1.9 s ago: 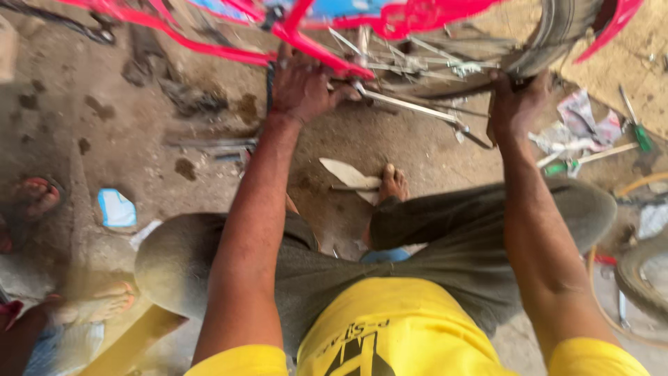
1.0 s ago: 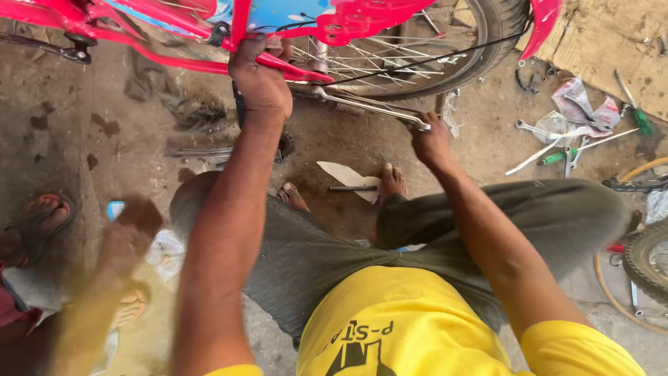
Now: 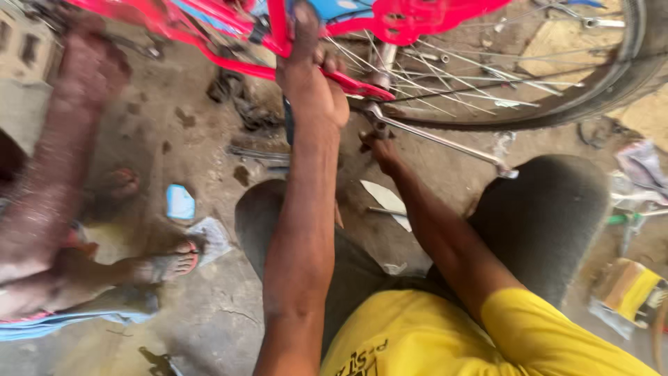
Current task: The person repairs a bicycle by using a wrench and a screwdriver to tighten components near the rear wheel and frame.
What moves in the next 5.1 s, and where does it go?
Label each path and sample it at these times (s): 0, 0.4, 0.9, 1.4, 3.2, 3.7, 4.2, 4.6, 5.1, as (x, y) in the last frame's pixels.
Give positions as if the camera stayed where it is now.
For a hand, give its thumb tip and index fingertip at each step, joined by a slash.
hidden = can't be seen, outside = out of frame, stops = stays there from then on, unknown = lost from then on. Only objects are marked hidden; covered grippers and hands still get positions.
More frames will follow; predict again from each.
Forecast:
pink bicycle: (344, 47) (325, 39) (346, 39) (342, 43) hidden (339, 34) (338, 23) (349, 4) (333, 24)
long silver ring wrench: (440, 141) (440, 141) (440, 141) (440, 141) (440, 141) (440, 141) (440, 141) (433, 104) (423, 93)
rusty metal axle stand: (378, 127) (367, 106) (378, 110) (371, 110) (376, 96) stops
left hand: (294, 4)/(292, 17) (282, 0)/(281, 16) (320, 1)/(319, 11) (316, 6)/(318, 13) (232, 38)/(230, 32) (272, 36)/(249, 17) (277, 33)/(262, 22) (276, 50)/(272, 43) (319, 62)/(314, 29)
right hand: (352, 116)/(353, 125) (401, 113)/(395, 110) (396, 83)/(385, 83) (382, 111)/(374, 100) unknown

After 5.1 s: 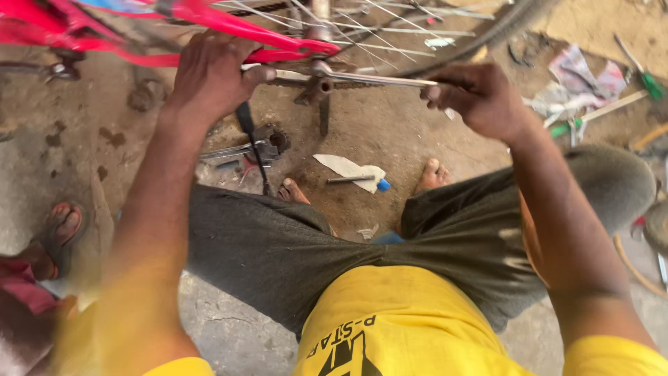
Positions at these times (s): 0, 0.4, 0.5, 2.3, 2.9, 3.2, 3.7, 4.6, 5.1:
pink bicycle: (271, 31) (278, 4) outside (306, 32) stops
long silver ring wrench: (381, 79) (428, 85) stops
long green-handled screwdriver: (595, 115) (595, 115) (595, 115) (595, 115) (595, 115) (595, 115) (595, 115) (550, 107) (527, 102)
left hand: (268, 74)/(253, 42) (285, 59)/(279, 39) (286, 50)/(280, 32) (365, 121)/(362, 112) (376, 146)/(374, 137) (253, 92)/(244, 78) (340, 68)/(336, 57) (376, 54)/(370, 48) (306, 78)/(297, 76)
right hand: (437, 78)/(429, 80) outside (581, 102)/(570, 92) (557, 91)/(569, 76) (420, 154)/(418, 132) (596, 115)/(612, 111) (592, 150)/(594, 152) (437, 199)/(437, 190) (466, 160)/(466, 156)

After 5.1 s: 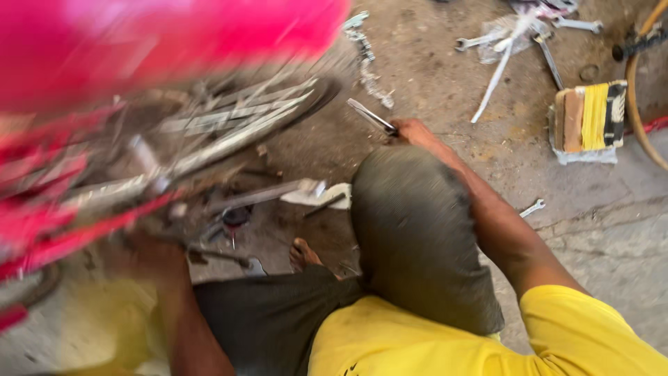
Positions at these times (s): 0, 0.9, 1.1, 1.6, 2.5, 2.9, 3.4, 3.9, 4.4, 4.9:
pink bicycle: (136, 136) (136, 136) (136, 136) (158, 157) (151, 162) (148, 165) (137, 178) (142, 174) (137, 176) (166, 187)
long green-handled screwdriver: (376, 119) outside outside outside (121, 353) (130, 306) (142, 314) (244, 250) (276, 264) (276, 264)
small silver clamp plate: hidden (118, 277) (122, 262) (115, 203) (117, 201) hidden hidden hidden hidden hidden
left hand: (148, 213)/(143, 211) (121, 278)/(117, 257) (115, 259)/(104, 245) (119, 209)/(115, 204) (123, 207)/(118, 202) (127, 207)/(118, 200) (122, 208)/(107, 199) (132, 200)/(121, 193) (131, 195)/(122, 188) (136, 200)/(118, 189)
right hand: (401, 137)/(401, 131) (213, 272)/(211, 277) (201, 262)/(197, 270) (187, 251)/(172, 259) (195, 237)/(190, 234) (192, 223)/(189, 214) (180, 224)/(176, 216) (247, 212)/(254, 215) (242, 222)/(242, 216) (231, 214)/(224, 206)

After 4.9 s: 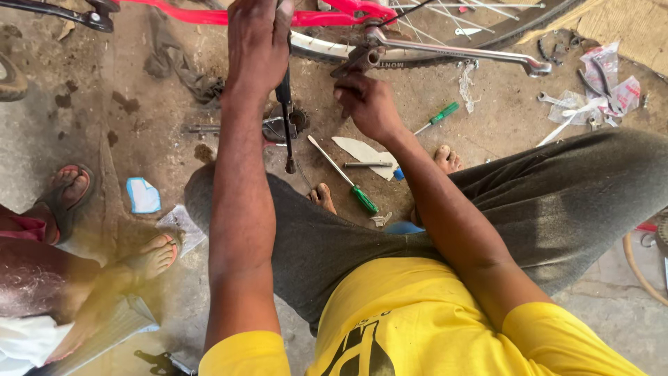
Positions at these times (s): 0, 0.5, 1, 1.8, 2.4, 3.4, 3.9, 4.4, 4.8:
pink bicycle: (339, 13) outside outside outside outside outside outside stops
small silver clamp plate: hidden outside (294, 41) (315, 59) (311, 67) (279, 22) (284, 31) (285, 16) (283, 26)
left hand: (287, 11)/outside (288, 3)/outside (282, 55)/(283, 40) (310, 64)/(290, 66) (297, 64)/(289, 80) (281, 4)/outside (298, 12)/outside (305, 13)/outside (273, 38)/outside
right hand: (343, 89)/(337, 80) (339, 73)/(332, 65) (324, 66)/(335, 21) (323, 64)/(334, 62) (314, 65)/(330, 79) (276, 43)/(301, 23) (273, 53)/(292, 19) (281, 36)/(287, 30) (277, 59)/(278, 50)

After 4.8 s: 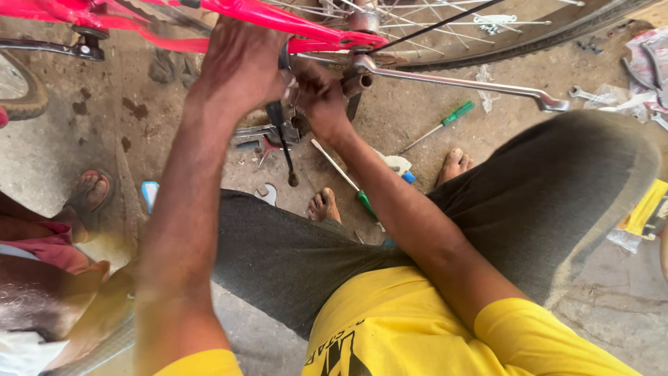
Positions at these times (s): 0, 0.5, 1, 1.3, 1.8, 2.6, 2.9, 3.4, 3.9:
pink bicycle: (318, 26) (303, 49) (308, 49) (333, 1) outside outside (339, 16) (337, 44) (347, 39)
dark metal pliers: (647, 75) (647, 75) (647, 75) (647, 75) (647, 75) (641, 112) (558, 128) (369, 162) (333, 100)
small silver clamp plate: (285, 61) hidden hidden hidden hidden hidden hidden hidden (316, 51)
crumpled pink and clear plastic bag: (647, 63) (647, 63) (647, 63) (647, 63) (647, 63) (653, 120) (605, 172) stops
left hand: (275, 75)/(286, 32) (278, 73)/(271, 68) (277, 64)/(270, 47) (290, 59)/(289, 38) (270, 68)/(270, 56) (320, 71)/(314, 49) (321, 59)/(316, 46) (300, 69)/(320, 41) (310, 61)/(319, 37)
right hand: (282, 92)/(283, 82) (341, 146)/(343, 140) (395, 136)/(396, 131) (410, 163)/(408, 148) outside (601, 135)/(619, 136) (658, 168)/(666, 165) (360, 179)/(357, 179) (337, 123)/(339, 87)

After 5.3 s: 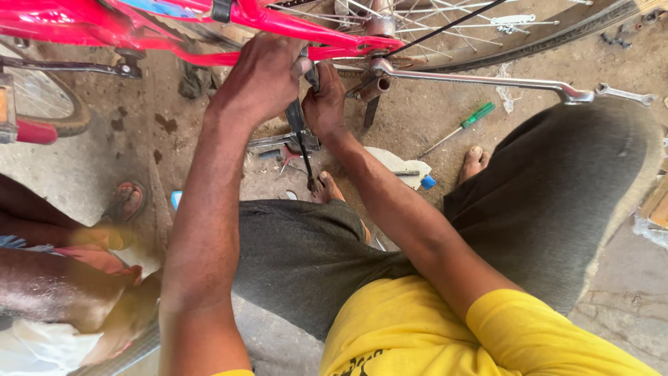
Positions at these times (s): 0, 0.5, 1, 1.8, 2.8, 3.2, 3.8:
pink bicycle: (318, 29) (316, 23) (307, 26) (321, 40) (312, 44) (320, 34) (311, 30)
dark metal pliers: (314, 81) (313, 77) (312, 98) (327, 140) (320, 136) (330, 109) (362, 138)
left hand: (303, 63)/(301, 55) (301, 66)/(301, 51) (295, 76)/(304, 49) (296, 64)/(303, 46) (309, 67)/(313, 52) (310, 68)/(316, 46) (304, 62)/(300, 51)
right hand: (316, 91)/(312, 61) (316, 92)/(310, 67) (312, 110)/(312, 98) (306, 138)/(306, 139) (305, 138)/(308, 125) (315, 130)/(324, 103) (363, 146)/(371, 132)

